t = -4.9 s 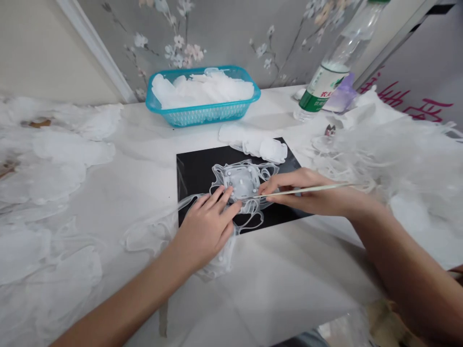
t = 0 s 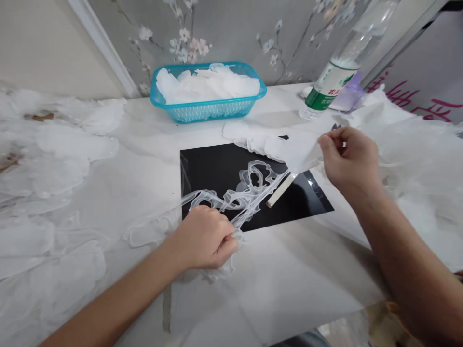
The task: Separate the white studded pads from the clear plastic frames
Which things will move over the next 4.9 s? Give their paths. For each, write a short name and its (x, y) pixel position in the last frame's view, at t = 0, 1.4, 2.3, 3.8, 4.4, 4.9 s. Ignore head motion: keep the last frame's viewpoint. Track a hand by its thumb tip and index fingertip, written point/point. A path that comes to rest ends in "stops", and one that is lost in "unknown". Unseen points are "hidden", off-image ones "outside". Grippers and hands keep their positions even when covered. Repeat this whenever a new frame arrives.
pale craft knife: (282, 189) (277, 187) (290, 172) (297, 201) (369, 175) (326, 208)
white studded pad: (301, 151) (281, 148) stops
white studded pad: hidden (244, 256) (212, 221) (255, 196) (238, 185) (237, 186)
tangle of clear plastic frames: (239, 198) (236, 207) (248, 198) (233, 180) (265, 197) (259, 192)
left hand: (223, 241)/(212, 246) (225, 232)/(216, 241) (227, 211)/(219, 208) (247, 219)/(257, 203) (235, 205)/(236, 180) (234, 207)/(239, 180)
right hand: (333, 136)/(333, 140) (283, 186)/(283, 190) (287, 175)/(284, 175) (274, 193)/(270, 190) (328, 159)/(300, 167) (276, 212)/(271, 217)

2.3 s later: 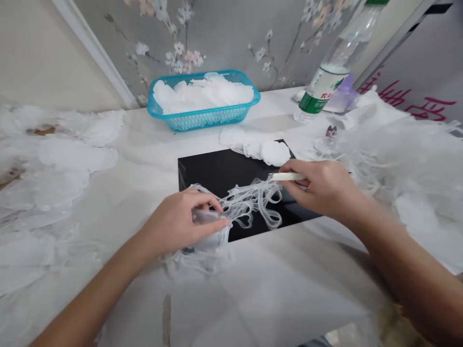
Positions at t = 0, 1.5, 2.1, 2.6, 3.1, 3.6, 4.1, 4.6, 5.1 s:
pale craft knife: (287, 176) (294, 207) (360, 181) (321, 214) (324, 226) (316, 245) (318, 233) (320, 256) (339, 234)
white studded pad: (211, 229) (251, 204) (235, 192) (234, 193) (234, 195) (235, 198) (234, 199) (234, 201) (229, 197)
tangle of clear plastic frames: (246, 204) (230, 188) (262, 204) (256, 198) stops
left hand: (225, 219)/(218, 215) (245, 227)/(254, 211) (233, 213)/(233, 187) (232, 215)/(237, 187) (233, 218)/(239, 189) (233, 222)/(241, 193) (231, 222)/(242, 193) (231, 226)/(245, 196) (222, 220)/(233, 190)
right hand: (284, 180)/(281, 180) (270, 200)/(266, 197) (318, 168)/(293, 174) (272, 219)/(268, 225) (270, 223)/(262, 230) (272, 231)/(257, 237) (271, 227)/(260, 234) (274, 236)/(260, 242) (275, 230)/(267, 235)

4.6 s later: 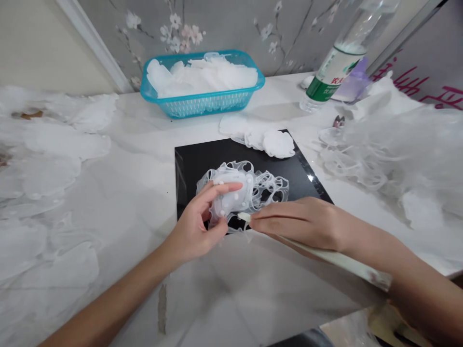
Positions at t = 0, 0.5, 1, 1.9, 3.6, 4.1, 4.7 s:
pale craft knife: (320, 252) (344, 230) (322, 244) (347, 253) hidden (270, 217) (269, 208)
white studded pad: (231, 193) (226, 189) (230, 194) (236, 195) (229, 189) (230, 203) (237, 200)
tangle of clear plastic frames: (259, 190) (257, 188) (258, 190) (262, 191) (260, 195) (250, 187) (247, 182)
left hand: (228, 218)/(243, 189) (218, 213)/(230, 182) (223, 220)/(237, 185) (224, 223)/(240, 188) (235, 211)/(230, 176) (242, 227)/(243, 187) (238, 225)/(238, 177)
right hand: (273, 230)/(258, 236) (275, 224)/(266, 230) (268, 228)/(255, 231) (281, 231)/(266, 238) unknown

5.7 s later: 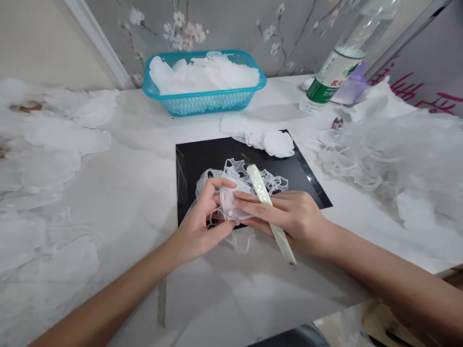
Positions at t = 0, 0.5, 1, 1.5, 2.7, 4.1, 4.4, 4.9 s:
pale craft knife: (269, 209) (272, 208) (291, 194) (329, 166) (309, 184) (315, 192) (337, 193) (289, 217)
white studded pad: (236, 200) (240, 198) (250, 198) (287, 167) (274, 200) (267, 199) (285, 177) (240, 210)
tangle of clear plastic frames: (243, 180) (242, 180) (235, 188) (250, 199) (232, 193) (232, 197) (245, 202) (239, 184)
left hand: (236, 219)/(235, 192) (242, 222)/(236, 189) (244, 237)/(248, 195) (232, 225)/(240, 189) (239, 206)/(237, 206) (228, 212)/(213, 224) (226, 199)/(219, 192) (250, 220)/(251, 201)
right hand: (249, 217)/(240, 206) (256, 207)/(250, 207) (266, 192)/(261, 190) (303, 150)/(301, 160) (276, 182)/(287, 191) (274, 176)/(302, 195) (292, 164)/(315, 187) (252, 236)/(274, 227)

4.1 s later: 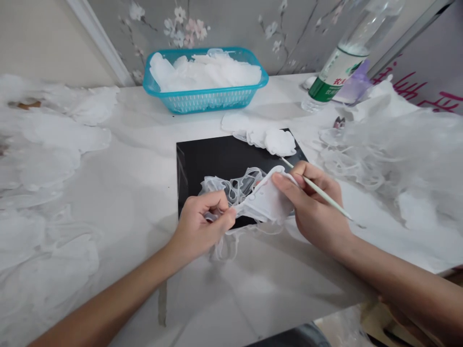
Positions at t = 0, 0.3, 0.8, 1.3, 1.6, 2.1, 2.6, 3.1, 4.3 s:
pale craft knife: (318, 191) (341, 192) (292, 216) (282, 188) (283, 197) (282, 195) (329, 164) (312, 166) (316, 148)
white studded pad: (269, 198) (288, 176) (242, 209) (228, 203) (229, 203) (232, 210) (236, 228) (236, 226) (283, 142)
tangle of clear plastic frames: (233, 196) (247, 201) (240, 183) (246, 185) (247, 184) (246, 184) (257, 184) (254, 184) (243, 193)
left hand: (229, 211)/(215, 223) (227, 198)/(220, 191) (252, 219)/(253, 200) (237, 207)/(240, 191) (242, 209)/(239, 191) (253, 227)/(249, 200) (255, 246)/(255, 205) (256, 241)/(253, 199) (202, 182)/(197, 179)
right hand: (277, 175)/(305, 194) (295, 162)/(318, 186) (254, 236)/(277, 226) (252, 211)/(249, 191) (257, 208)/(253, 204) (263, 199)/(258, 203) (294, 155)/(296, 161) (274, 175)/(287, 177) (285, 147)/(291, 150)

